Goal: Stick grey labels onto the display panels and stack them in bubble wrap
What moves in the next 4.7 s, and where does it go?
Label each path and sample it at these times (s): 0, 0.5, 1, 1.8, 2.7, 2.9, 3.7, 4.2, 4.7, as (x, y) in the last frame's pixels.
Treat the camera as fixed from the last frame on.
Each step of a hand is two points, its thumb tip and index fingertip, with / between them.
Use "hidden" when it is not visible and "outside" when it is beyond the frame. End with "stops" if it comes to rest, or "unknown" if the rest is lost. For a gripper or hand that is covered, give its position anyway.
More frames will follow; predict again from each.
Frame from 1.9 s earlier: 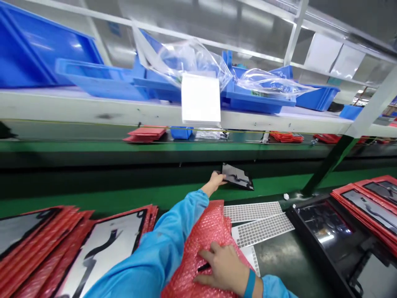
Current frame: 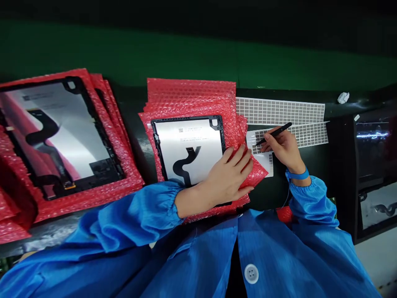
black tweezers: (273, 134) (279, 129) (246, 135) (245, 136) (270, 129) (296, 139) (292, 148) stops
left hand: (254, 187)/(252, 160) (256, 193)/(256, 168) (230, 180)/(226, 160) (230, 179)/(224, 160) (230, 178)/(223, 153) (230, 176)/(222, 153) (263, 191)/(266, 165) stops
right hand: (264, 134)/(265, 137) (271, 126)/(270, 133) (236, 133)/(238, 138) (234, 135)/(238, 139) (262, 128)/(259, 133) (288, 136)/(285, 139) (283, 147)/(281, 148) stops

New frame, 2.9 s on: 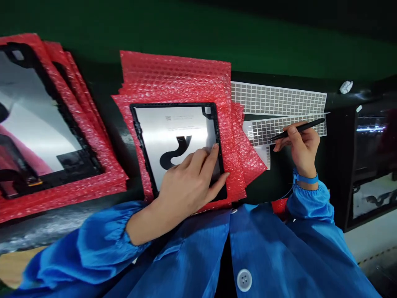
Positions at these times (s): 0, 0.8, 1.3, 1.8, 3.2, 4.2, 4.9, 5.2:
black tweezers: (297, 130) (291, 140) (291, 138) (292, 138) (255, 128) (164, 125) (168, 125) (167, 124)
small grey label: hidden hidden hidden hidden (217, 147) (142, 144) stops
left hand: (225, 169)/(216, 145) (260, 184)/(263, 158) (259, 185)/(264, 158) (259, 184)/(265, 158) (215, 206)/(208, 173) (201, 184)/(199, 158) (200, 185)/(198, 165) (201, 186)/(197, 163)
right hand: (289, 126)/(285, 130) (282, 139)/(280, 140) (282, 136)/(281, 138) (283, 136)/(281, 138) (238, 121)/(248, 132) (140, 120)/(165, 130) (148, 121)/(165, 129) (148, 121)/(164, 129)

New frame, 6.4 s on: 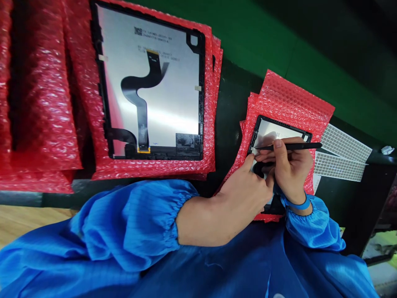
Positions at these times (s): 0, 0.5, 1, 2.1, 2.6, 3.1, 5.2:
display panel with flex cable: (275, 166) (275, 166) (275, 166) (280, 173) (159, 86) (183, 100) (183, 100)
black tweezers: (288, 147) (287, 146) (297, 147) (321, 165) (356, 183) (365, 178) hidden
red bubble wrap sheet: (277, 162) (277, 162) (277, 162) (279, 174) (164, 100) (180, 107) (180, 107)
small grey label: (254, 151) (148, 73) stops
left hand: (258, 195)/(260, 178) (257, 206)/(260, 177) (260, 210)/(263, 172) (269, 155)/(261, 132) (88, 25)/outside unknown
right hand: (275, 139)/(273, 145) (273, 140)/(271, 144) (288, 138)/(282, 144) (324, 161)/(312, 161) (358, 177)/(346, 175) (369, 173)/(353, 171) unknown

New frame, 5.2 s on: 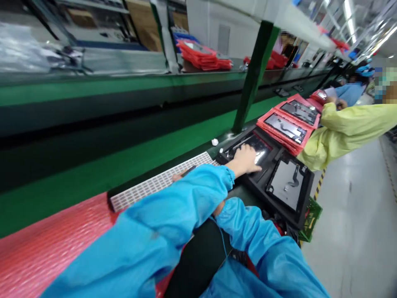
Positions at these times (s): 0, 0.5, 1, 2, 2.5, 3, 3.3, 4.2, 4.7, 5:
display panel with flex cable: (249, 154) (188, 171) (24, 218) outside outside stops
black tweezers: hidden hidden (194, 165) (155, 186) (111, 214) (109, 220) (108, 220) (131, 197) (193, 196) (196, 208)
small grey label: hidden hidden hidden hidden (88, 251) (87, 256) (85, 256) stops

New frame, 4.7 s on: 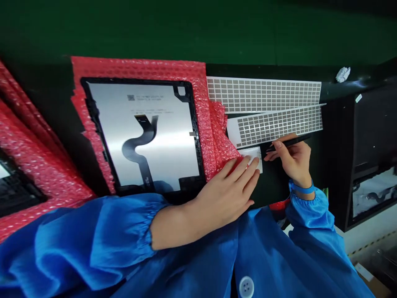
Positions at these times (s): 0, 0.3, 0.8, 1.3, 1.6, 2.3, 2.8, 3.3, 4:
black tweezers: (288, 142) (285, 157) (280, 164) (280, 162) (293, 160) (108, 109) (119, 113) (123, 113) (133, 108)
small grey label: hidden hidden hidden hidden (260, 171) (74, 146) (102, 145) (104, 144) hidden
left hand: (252, 197)/(256, 170) (249, 199)/(253, 171) (249, 208)/(251, 174) (243, 208)/(252, 175) (244, 210)/(254, 177) (203, 189)/(206, 160) (176, 184)/(188, 158) (180, 186)/(185, 167) (188, 199)/(188, 161)
right hand: (274, 141)/(273, 144) (271, 156)/(270, 159) (267, 165)/(266, 167) (267, 164)/(267, 166) (284, 156)/(280, 162) (53, 96)/(120, 117) (82, 109)/(128, 123) (92, 110)/(127, 124) (91, 98)/(140, 115)

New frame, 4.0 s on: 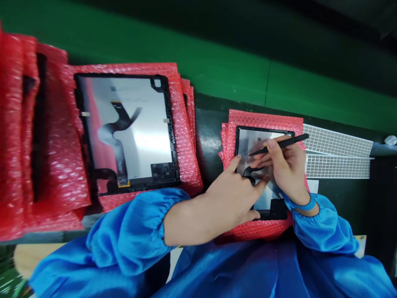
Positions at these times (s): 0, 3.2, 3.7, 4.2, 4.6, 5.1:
display panel with flex cable: hidden outside (277, 192) (259, 181) (257, 172) (257, 172)
black tweezers: (279, 145) hidden (350, 153) (326, 165) (320, 165) (326, 164)
left hand: (258, 212)/(262, 179) outside (331, 127)/(302, 134) (290, 146)/(284, 138) (293, 201)/(293, 175) (290, 201)/(292, 177)

